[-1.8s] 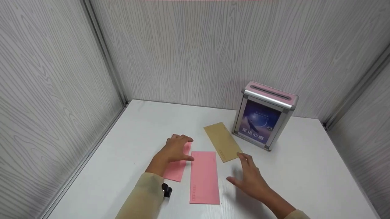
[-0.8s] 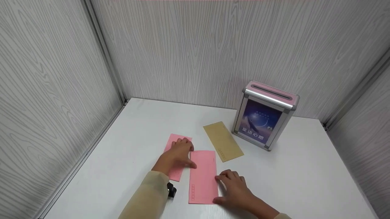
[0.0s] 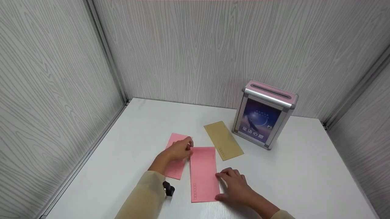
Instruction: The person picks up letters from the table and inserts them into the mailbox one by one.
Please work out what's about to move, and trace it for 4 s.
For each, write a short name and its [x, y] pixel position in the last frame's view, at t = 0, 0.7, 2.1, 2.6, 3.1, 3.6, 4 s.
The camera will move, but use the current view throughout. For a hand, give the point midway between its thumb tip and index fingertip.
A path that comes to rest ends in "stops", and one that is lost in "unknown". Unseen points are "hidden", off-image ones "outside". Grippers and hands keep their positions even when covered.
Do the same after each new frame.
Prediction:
pink envelope: [204, 174] [207, 166] [218, 163] [229, 160] [238, 156] [244, 148] [249, 135]
left hand: [191, 146] [189, 138] [207, 131] [214, 130] [222, 129] [227, 121] [233, 111]
right hand: [212, 183] [217, 179] [226, 159] [243, 139] [252, 136] [259, 128] [267, 120]

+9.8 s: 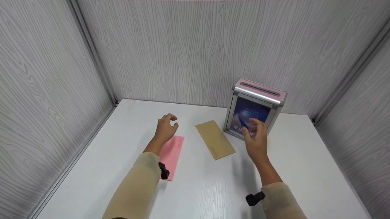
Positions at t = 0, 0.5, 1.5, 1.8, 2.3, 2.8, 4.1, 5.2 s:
pink envelope: [170, 158] [170, 158] [169, 157] [171, 157] [172, 158] [171, 156] [173, 156] [184, 147]
left hand: [175, 118] [163, 134] [163, 140] [164, 140] [161, 139] [157, 135] [156, 133] [169, 118]
right hand: [243, 121] [209, 146] [185, 172] [183, 170] [183, 169] [183, 168] [185, 167] [194, 169]

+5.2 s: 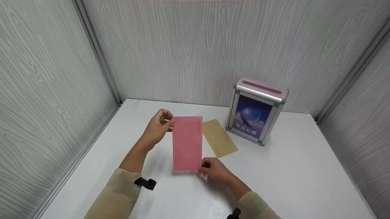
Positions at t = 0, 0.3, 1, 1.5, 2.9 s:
pink envelope: [187, 144] [192, 141] [203, 143] [210, 146] [234, 127]
left hand: [172, 116] [175, 114] [188, 116] [196, 116] [218, 108]
right hand: [196, 167] [200, 164] [208, 164] [220, 143] [251, 119]

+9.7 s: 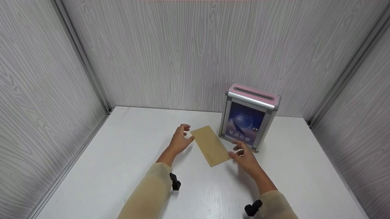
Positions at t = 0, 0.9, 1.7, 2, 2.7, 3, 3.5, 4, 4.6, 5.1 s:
brown envelope: [211, 145] [211, 145] [209, 148] [208, 150] stops
left hand: [189, 128] [189, 136] [187, 135] [188, 136] [189, 140] [189, 141] [189, 142] [186, 139] stops
right hand: [228, 144] [224, 151] [223, 154] [224, 155] [224, 157] [225, 157] stops

